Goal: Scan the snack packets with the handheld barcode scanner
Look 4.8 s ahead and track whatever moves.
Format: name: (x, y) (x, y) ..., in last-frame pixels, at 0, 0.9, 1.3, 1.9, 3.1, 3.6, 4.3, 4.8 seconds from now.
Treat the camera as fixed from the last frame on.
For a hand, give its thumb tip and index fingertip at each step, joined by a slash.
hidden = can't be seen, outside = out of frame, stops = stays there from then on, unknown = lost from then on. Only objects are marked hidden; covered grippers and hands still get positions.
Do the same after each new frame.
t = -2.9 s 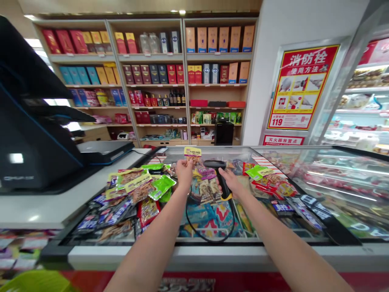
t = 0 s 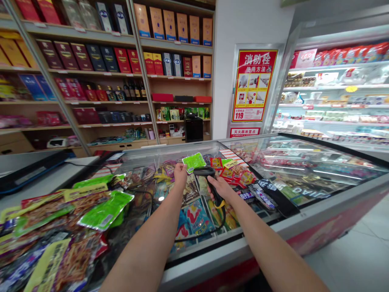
black and yellow barcode scanner: (211, 182) (188, 187) (110, 217) (112, 219) (243, 188) (242, 189) (244, 189) (227, 173)
green snack packet: (194, 162) (163, 167) (57, 219) (64, 237) (56, 242) stops
black and purple snack packet: (246, 195) (246, 195) (246, 195) (246, 195) hidden hidden hidden (206, 167)
left hand: (185, 165)/(184, 168) (153, 166)/(150, 171) (34, 228)/(31, 235) (27, 237)/(24, 226) (232, 188)/(234, 195) (234, 190)/(236, 198) (237, 188)/(240, 198) (198, 164)/(198, 164)
right hand: (205, 176)/(208, 183) (182, 181)/(186, 188) (90, 219)/(109, 218) (96, 217)/(113, 219) (244, 181)/(240, 188) (244, 182)/(239, 189) (246, 183)/(240, 190) (225, 168)/(225, 176)

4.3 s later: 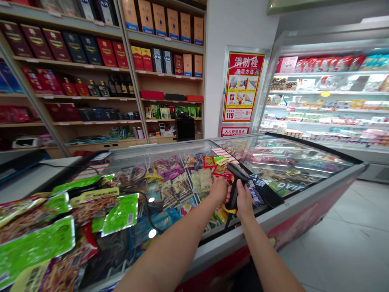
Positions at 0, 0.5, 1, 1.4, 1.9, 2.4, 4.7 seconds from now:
black and yellow barcode scanner: (236, 184) (220, 170) (212, 177) (211, 178) (208, 179) (145, 192) hidden
black and purple snack packet: hidden (199, 165) (187, 163) (186, 163) (183, 162) (100, 180) (84, 206)
black and purple snack packet: (255, 195) (255, 195) (255, 195) (255, 195) (255, 195) (255, 195) (209, 169)
left hand: (229, 184)/(232, 194) (191, 162)/(191, 162) (175, 159)/(176, 161) (175, 160)/(175, 162) (171, 157)/(171, 160) (85, 174)/(85, 178) (203, 168)/(196, 166)
right hand: (237, 179)/(232, 186) (218, 165)/(218, 173) (208, 172)/(211, 177) (206, 174)/(208, 179) (204, 173)/(206, 180) (137, 188)/(145, 193) unknown

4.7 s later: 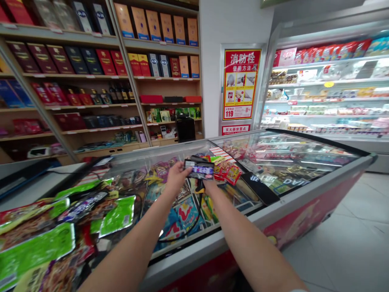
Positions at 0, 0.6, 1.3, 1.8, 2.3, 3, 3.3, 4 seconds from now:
black and yellow barcode scanner: hidden (200, 173) (192, 181) (191, 181) (182, 182) (96, 208) (109, 201) (203, 161)
black and purple snack packet: (199, 170) (179, 173) (180, 172) (181, 172) (172, 168) (51, 207) (51, 206) (53, 204)
left hand: (195, 168)/(189, 167) (172, 176)/(172, 171) (173, 176)/(170, 177) (173, 176)/(170, 177) (167, 174)/(164, 175) (28, 208)/(22, 213) (33, 202)/(24, 197) (197, 167)/(193, 167)

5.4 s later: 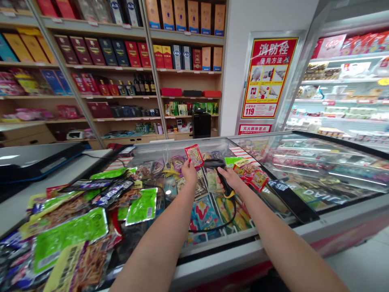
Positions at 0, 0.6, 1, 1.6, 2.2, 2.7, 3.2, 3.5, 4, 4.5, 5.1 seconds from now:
black and yellow barcode scanner: (221, 174) (218, 174) (202, 178) (148, 192) (211, 173) (244, 170) (244, 169) (237, 169) (221, 177) stops
red snack packet: (194, 156) (193, 156) (158, 157) (97, 189) (93, 189) stops
red snack packet: hidden hidden hidden hidden hidden hidden hidden (206, 159) (193, 159) stops
left hand: (191, 162)/(192, 158) (191, 161)/(194, 160) (152, 160)/(155, 160) (85, 188)/(85, 180) (193, 172)/(193, 168) (233, 172)/(230, 172) unknown
right hand: (215, 167)/(218, 174) (214, 168)/(217, 177) (198, 170)/(201, 179) (138, 188)/(148, 191) (206, 166)/(208, 174) (245, 163)/(240, 171) (244, 162)/(242, 170) (237, 161)/(236, 170) (215, 172)/(218, 178) stops

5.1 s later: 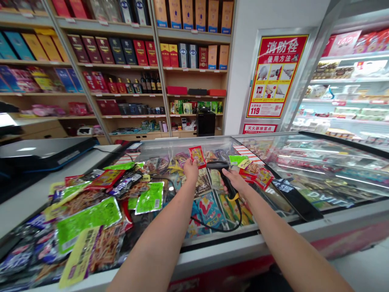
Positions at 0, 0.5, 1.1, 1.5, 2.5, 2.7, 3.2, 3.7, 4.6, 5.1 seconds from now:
black and yellow barcode scanner: (224, 175) (191, 177) (132, 191) (175, 176) (245, 166) (241, 167) (239, 172) (236, 172) (226, 171) (224, 174)
red snack packet: (198, 157) (165, 154) (105, 177) stops
red snack packet: hidden hidden hidden hidden hidden (230, 168) (219, 173) (219, 169) (200, 154) (200, 155)
left hand: (194, 161)/(196, 161) (162, 158)/(163, 158) (95, 179)/(91, 174) (149, 162)/(144, 156) unknown
right hand: (220, 169)/(222, 178) (187, 169)/(190, 180) (120, 185)/(129, 192) (169, 169)/(174, 177) (242, 160)/(239, 166) (240, 162)/(238, 169) (237, 164)/(237, 171) (234, 164)/(233, 173) (223, 165)/(224, 171) (217, 170)/(222, 176)

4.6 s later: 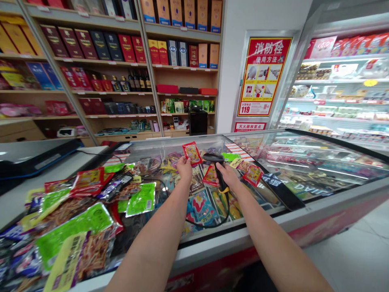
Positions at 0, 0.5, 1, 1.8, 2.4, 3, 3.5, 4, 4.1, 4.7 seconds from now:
black and yellow barcode scanner: (218, 169) (216, 172) (214, 174) (150, 184) (148, 181) (218, 165) (223, 167) (219, 171) (218, 172) (217, 174)
red snack packet: (192, 153) (192, 154) (167, 157) (108, 163) (75, 186) (84, 181) stops
red snack packet: (211, 176) (211, 176) (211, 176) (211, 176) (211, 176) (212, 175) (210, 177) (193, 157) stops
right hand: (214, 163)/(216, 169) (209, 168)/(214, 174) (209, 167)/(212, 176) (141, 178)/(147, 185) (139, 175)/(144, 181) (214, 158)/(215, 166) (220, 160)/(221, 169) (215, 164)/(218, 172) (213, 166)/(217, 173) (212, 168)/(216, 175)

